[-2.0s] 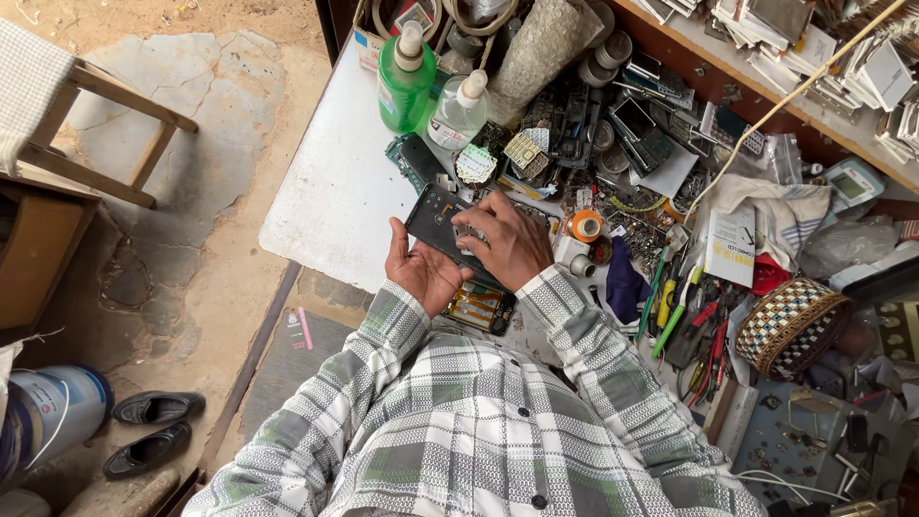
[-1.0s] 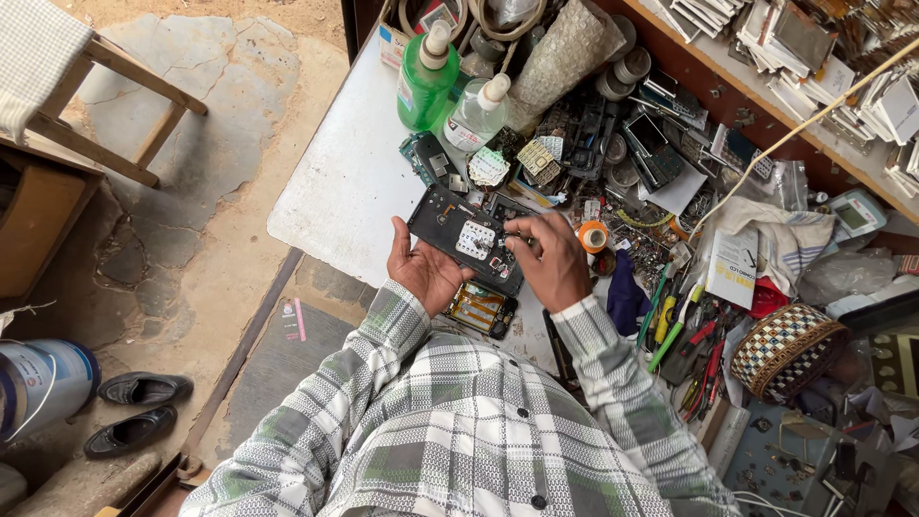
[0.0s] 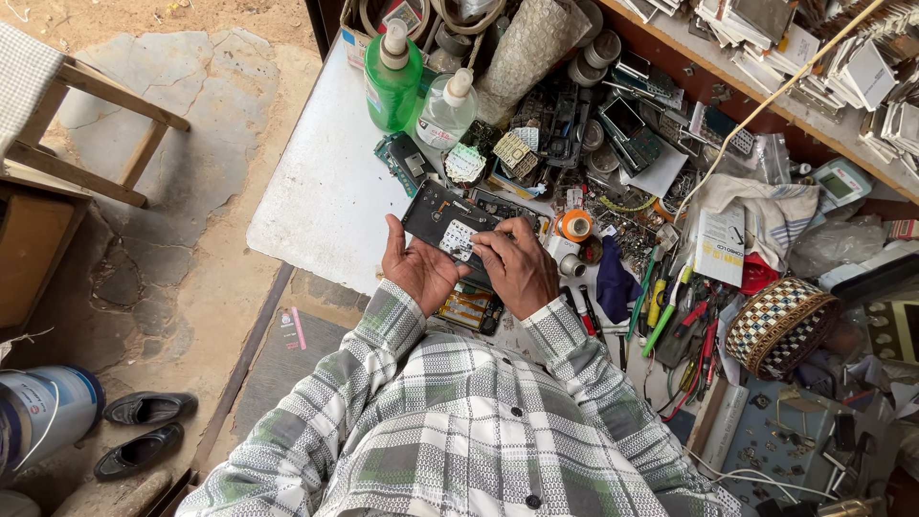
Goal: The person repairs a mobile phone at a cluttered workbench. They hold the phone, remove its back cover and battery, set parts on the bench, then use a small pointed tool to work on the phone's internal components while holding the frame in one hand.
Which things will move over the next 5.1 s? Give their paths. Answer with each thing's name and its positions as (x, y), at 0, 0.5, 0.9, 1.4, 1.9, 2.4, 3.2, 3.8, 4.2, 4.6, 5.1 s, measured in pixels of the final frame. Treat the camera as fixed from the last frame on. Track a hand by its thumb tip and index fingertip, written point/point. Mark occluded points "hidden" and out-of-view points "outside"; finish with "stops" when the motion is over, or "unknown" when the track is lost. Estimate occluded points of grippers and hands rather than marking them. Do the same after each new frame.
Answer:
black phone cover holding small parts: (454, 233) (450, 232) (451, 236) (419, 229) (422, 228) (438, 227) (451, 224) (452, 227) (455, 227) (456, 227) (446, 228)
white keypad membrane: (459, 240) (458, 240) (454, 242) (420, 237) (423, 235) (436, 236) (452, 234) (453, 236) (456, 236) (457, 235) (444, 235)
left hand: (387, 213)/(454, 211) (383, 213)/(449, 207) (380, 216)/(448, 208) (341, 222)/(411, 203) (343, 221)/(412, 200) (358, 217)/(423, 200) (376, 210)/(446, 196) (377, 212)/(446, 199) (380, 212)/(449, 200) (380, 211)/(450, 198) (368, 214)/(437, 199)
right hand: (480, 248)/(480, 236) (467, 258)/(471, 246) (492, 240)/(494, 236) (540, 232)/(540, 213) (527, 225)/(537, 201) (534, 226)/(543, 204) (501, 252)/(511, 236) (497, 254)/(511, 243) (504, 245)/(511, 237) (515, 239)/(507, 226) (544, 216)/(538, 207)

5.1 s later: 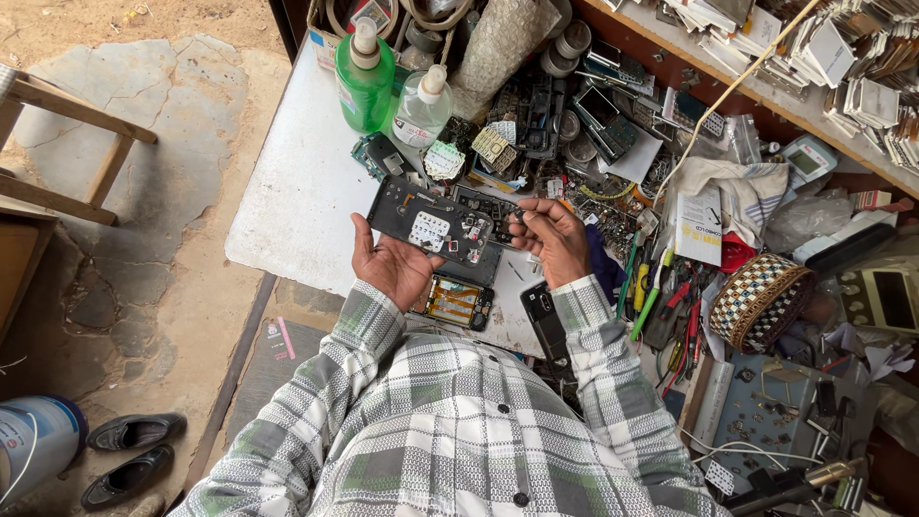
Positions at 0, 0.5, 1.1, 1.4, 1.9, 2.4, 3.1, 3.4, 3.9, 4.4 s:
black phone cover holding small parts: (429, 224) (423, 221) (430, 222) (432, 222) (440, 223) (444, 224) (448, 222) stops
white keypad membrane: (428, 231) (423, 229) (429, 230) (431, 230) (445, 233) (452, 233) (458, 221) (454, 229) (433, 216) (437, 215)
left hand: (351, 214)/(419, 196) (343, 216)/(410, 194) (347, 213)/(417, 193) (350, 211)/(422, 193) (367, 208)/(437, 195) (376, 208)/(444, 194) (378, 207)/(445, 192) (380, 206)/(447, 192) (382, 209)/(449, 198) (385, 207)/(456, 198)
right hand: (524, 207)/(518, 198) (507, 201)/(514, 185) (504, 210)/(508, 197) (525, 217)/(521, 204) (474, 242)/(478, 206) (487, 237)/(463, 213) (509, 242)/(458, 219) (498, 244)/(454, 225) (487, 234)/(447, 206) (495, 234)/(461, 210)

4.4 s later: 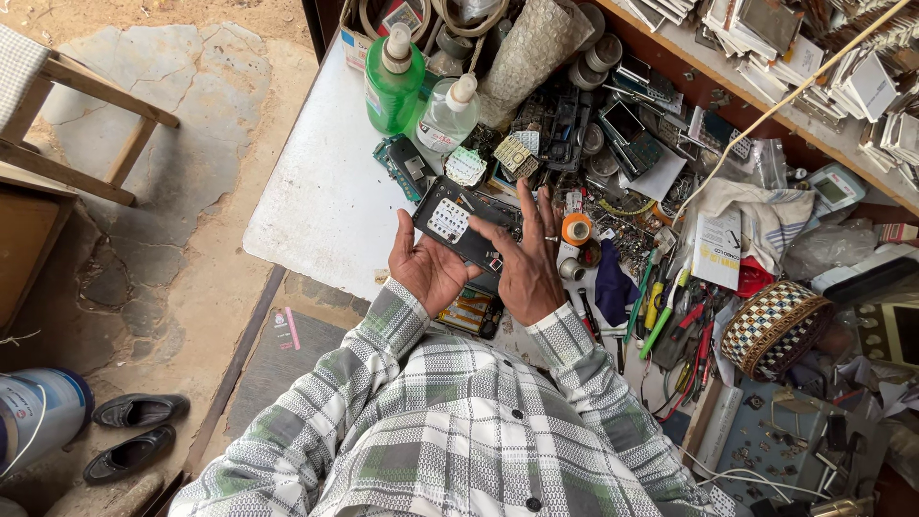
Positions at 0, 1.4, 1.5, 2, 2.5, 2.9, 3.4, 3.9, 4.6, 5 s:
right hand: (506, 242)/(474, 217) (544, 286)/(509, 268) (540, 286)/(505, 262) (530, 296)/(496, 262) (539, 305)/(511, 268) (540, 295)/(524, 253) (536, 281)/(521, 238) (513, 259)/(517, 238) (524, 280)/(502, 245) (530, 286)/(517, 243)

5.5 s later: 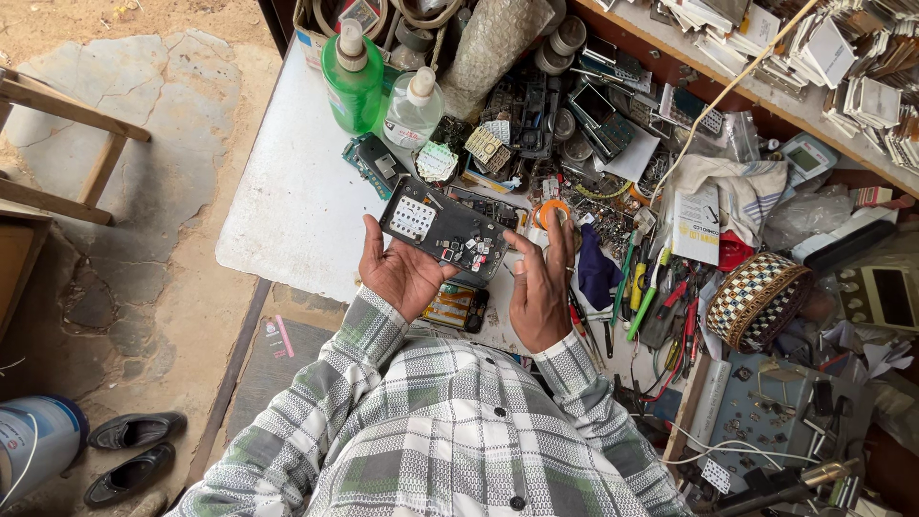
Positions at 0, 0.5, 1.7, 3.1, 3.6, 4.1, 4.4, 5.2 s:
black phone cover holding small parts: (445, 228) (446, 230) (449, 233) (452, 234) (460, 239) (543, 179) (530, 186) (483, 216)
white keypad membrane: (412, 218) (415, 220) (416, 221) (417, 221) (431, 224) (517, 162) (505, 172) (460, 214)
left hand: (364, 215)/(436, 199) (367, 215)/(440, 202) (366, 216)/(441, 202) (373, 215)/(440, 201) (378, 219)/(436, 203) (294, 228)/(345, 189) (297, 233)/(342, 199) (319, 238)/(353, 210)
right hand: (522, 260)/(508, 228) (518, 253)/(495, 223) (534, 263)/(499, 246) (493, 266)/(490, 230) (477, 284)/(517, 214) (540, 232)/(606, 165) (529, 236)/(585, 165) (494, 244)/(499, 186)

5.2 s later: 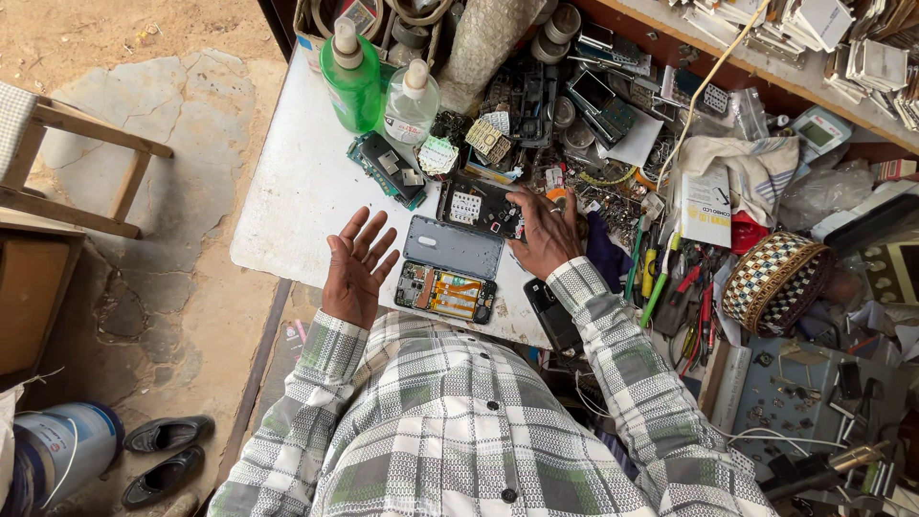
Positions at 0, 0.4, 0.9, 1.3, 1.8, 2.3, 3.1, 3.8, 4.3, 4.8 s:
small round screw container: hidden hidden hidden hidden hidden hidden (547, 220) (510, 264) (484, 289) (477, 283)
small round container lid: (561, 209) (561, 209) (561, 209) (561, 209) (561, 209) (561, 209) (548, 217) (511, 261) (485, 285) (548, 283)
left hand: (331, 239)/(363, 211) (339, 241)/(368, 213) (413, 201)/(426, 185) (423, 177)/(436, 168) (376, 227)/(380, 209) (386, 272)/(387, 253) (447, 284)/(447, 258) (431, 274)/(431, 244) (478, 298)/(485, 270) (476, 294)/(483, 268)
right hand: (502, 239)/(504, 181) (502, 234)/(496, 188) (506, 266)/(513, 246) (501, 279)/(506, 250) (508, 292)/(518, 270) outside/(565, 479) (532, 227)/(551, 200) (505, 274)/(523, 242) (478, 298)/(495, 278) (538, 295)/(553, 273)

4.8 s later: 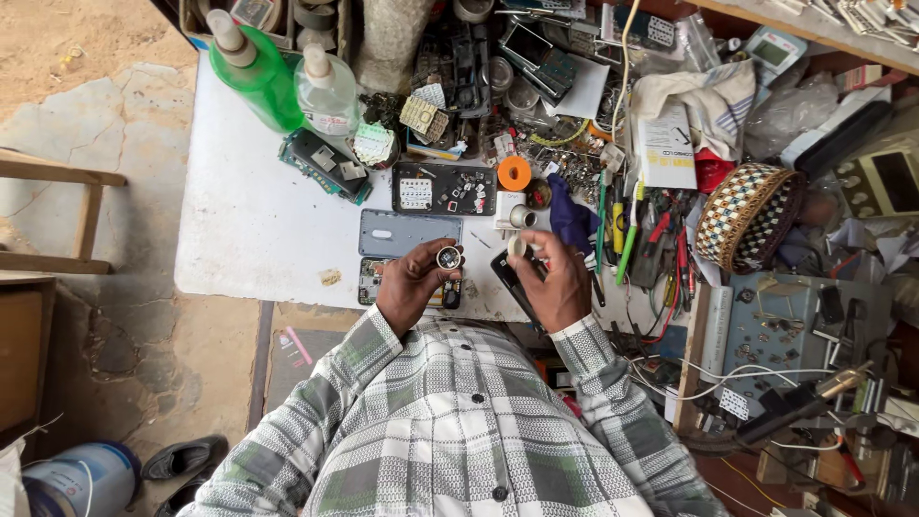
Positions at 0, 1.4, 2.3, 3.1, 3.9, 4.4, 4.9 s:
small round screw container: (448, 258) (457, 263) (483, 241) stops
small round container lid: (518, 247) hidden hidden hidden hidden (479, 263) hidden
left hand: (449, 269)/(453, 241) (450, 277)/(451, 240) (358, 235)/(349, 211) (365, 242)/(352, 214) (389, 242)/(368, 209) (402, 249)/(385, 201) (350, 249)/(345, 227)
right hand: (510, 261)/(522, 236) (453, 277)/(459, 247) (474, 250)/(485, 226) (473, 270)/(469, 230) (474, 269)/(478, 223) (494, 259)/(499, 224) (471, 257)/(490, 227)

